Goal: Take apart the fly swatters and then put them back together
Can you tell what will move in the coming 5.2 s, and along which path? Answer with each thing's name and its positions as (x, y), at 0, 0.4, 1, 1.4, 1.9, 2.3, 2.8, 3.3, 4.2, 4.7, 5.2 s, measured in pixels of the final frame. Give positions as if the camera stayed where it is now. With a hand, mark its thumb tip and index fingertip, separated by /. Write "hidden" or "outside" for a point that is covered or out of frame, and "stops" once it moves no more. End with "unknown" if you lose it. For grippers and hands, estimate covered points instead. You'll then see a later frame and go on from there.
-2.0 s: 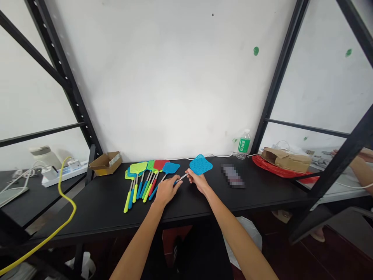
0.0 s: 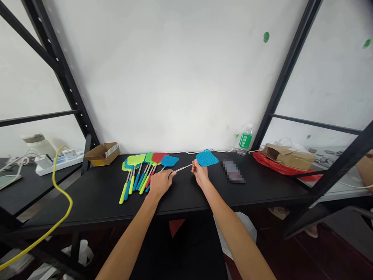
blue telescopic fly swatter: (189, 166) (189, 165) (189, 164) (194, 164) (193, 166) (192, 165) (192, 165) (191, 164) (199, 169) (198, 165) (198, 162)
left hand: (174, 172)/(174, 174) (174, 172)/(172, 171) (168, 173)/(168, 173) (171, 175)/(171, 173) (171, 173)/(171, 175) (168, 172)/(169, 173) (166, 170)/(167, 171) (163, 171)/(164, 171) (172, 172)/(172, 173) (165, 171)/(165, 169) (165, 170)/(164, 168)
right hand: (194, 158)/(193, 163) (196, 157)/(195, 162) (191, 160)/(187, 164) (185, 164)/(183, 172) (187, 163)/(185, 172) (190, 161)/(188, 169) (194, 159)/(190, 167) (194, 159)/(189, 164) (186, 166)/(187, 177) (187, 164)/(186, 170) (192, 161)/(190, 162)

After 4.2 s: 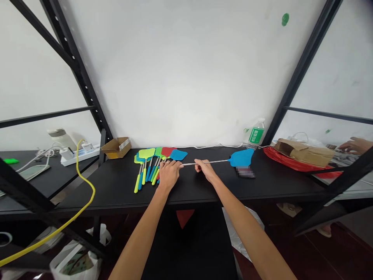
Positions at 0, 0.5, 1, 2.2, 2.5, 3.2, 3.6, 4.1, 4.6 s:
blue telescopic fly swatter: (209, 163) (208, 158) (207, 155) (210, 149) (208, 153) (204, 156) stops
left hand: (182, 164)/(182, 166) (175, 164)/(175, 162) (175, 163)/(174, 161) (185, 173)/(183, 178) (182, 170)/(180, 170) (168, 165)/(170, 163) (172, 164)/(171, 163) (180, 166)/(176, 165) (179, 166)/(176, 165)
right hand: (195, 159)/(196, 170) (197, 158)/(195, 163) (201, 155)/(199, 155) (201, 154)/(198, 159) (202, 154)/(197, 158) (209, 151)/(202, 154) (210, 150)/(204, 156) (207, 152)/(201, 158) (204, 153)/(197, 159)

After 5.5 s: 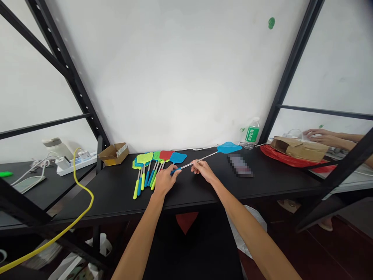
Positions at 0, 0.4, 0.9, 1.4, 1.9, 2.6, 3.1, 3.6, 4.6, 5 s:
blue telescopic fly swatter: (205, 157) (205, 157) (206, 158) (206, 162) (207, 161) (206, 161) (204, 160) (201, 158) (192, 167) (193, 167)
left hand: (180, 170)/(177, 170) (184, 171)/(182, 171) (182, 171)/(181, 170) (179, 171)/(181, 169) (186, 171)/(186, 171) (178, 167)/(179, 169) (166, 165)/(170, 163) (162, 163)/(163, 157) (180, 169)/(178, 176) (178, 167)/(174, 176)
right hand: (195, 160)/(192, 165) (198, 157)/(193, 161) (198, 157)/(193, 163) (193, 160)/(193, 171) (192, 163)/(193, 173) (197, 159)/(197, 167) (210, 155)/(209, 163) (214, 152)/(211, 161) (194, 160)/(198, 176) (191, 163)/(193, 174)

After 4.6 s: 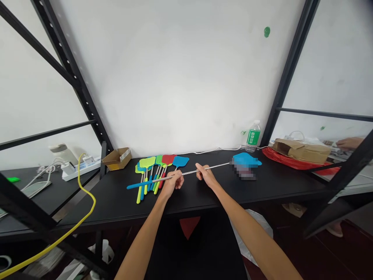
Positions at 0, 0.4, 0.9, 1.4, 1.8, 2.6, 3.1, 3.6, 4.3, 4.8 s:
blue telescopic fly swatter: (195, 171) (195, 171) (196, 169) (194, 166) (195, 167) (195, 170) (193, 171) (194, 170) (195, 169) (187, 168)
left hand: (182, 173)/(181, 180) (180, 171)/(176, 180) (173, 169)/(169, 179) (169, 167)/(167, 177) (165, 166)/(167, 169) (154, 167)/(168, 172) (158, 168)/(170, 174) (162, 168)/(172, 175) (166, 167)/(172, 177) (161, 168)/(168, 177)
right hand: (196, 164)/(200, 180) (194, 167)/(195, 178) (203, 161)/(205, 173) (207, 158)/(206, 169) (214, 156)/(207, 166) (215, 156)/(206, 167) (213, 158)/(205, 169) (211, 159)/(203, 170) (212, 156)/(201, 167) (215, 157)/(205, 165)

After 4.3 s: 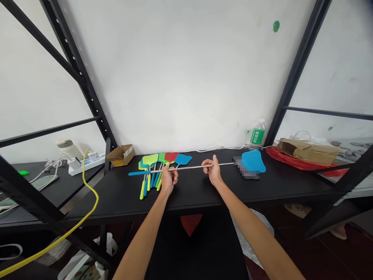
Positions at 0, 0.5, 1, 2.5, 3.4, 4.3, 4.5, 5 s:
blue telescopic fly swatter: (197, 166) (189, 165) (190, 166) (185, 167) (198, 163) (198, 133) (197, 133) (191, 141)
left hand: (168, 164)/(175, 174) (163, 165)/(171, 174) (173, 165)/(180, 176) (172, 165)/(179, 176) (175, 165)/(181, 172) (194, 179)/(191, 181) (194, 179)/(192, 182) (193, 177)/(194, 183)
right hand: (215, 154)/(203, 165) (218, 155)/(207, 163) (210, 157)/(201, 165) (216, 155)/(206, 159) (227, 150)/(220, 155) (199, 91)/(204, 113) (199, 91)/(203, 113) (187, 117)/(193, 133)

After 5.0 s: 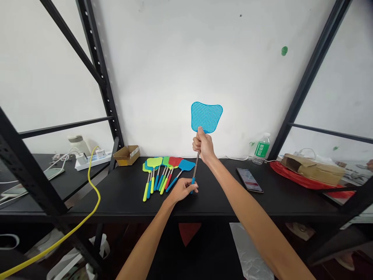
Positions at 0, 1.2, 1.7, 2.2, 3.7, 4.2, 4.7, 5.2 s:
blue telescopic fly swatter: (200, 148) (193, 155) (191, 160) (194, 165) (204, 168) (204, 168) (201, 166) (205, 168)
left hand: (198, 184)/(198, 190) (197, 183)/(197, 195) (196, 182)/(197, 195) (196, 182)/(197, 195) (193, 179)/(192, 179) (195, 181)/(193, 180) (193, 178)/(191, 188) (196, 183)/(192, 184)
right hand: (201, 126)/(203, 141) (194, 140)/(195, 155) (190, 149)/(192, 163) (192, 157)/(192, 173) (198, 169)/(194, 171) (199, 169)/(194, 172) stops

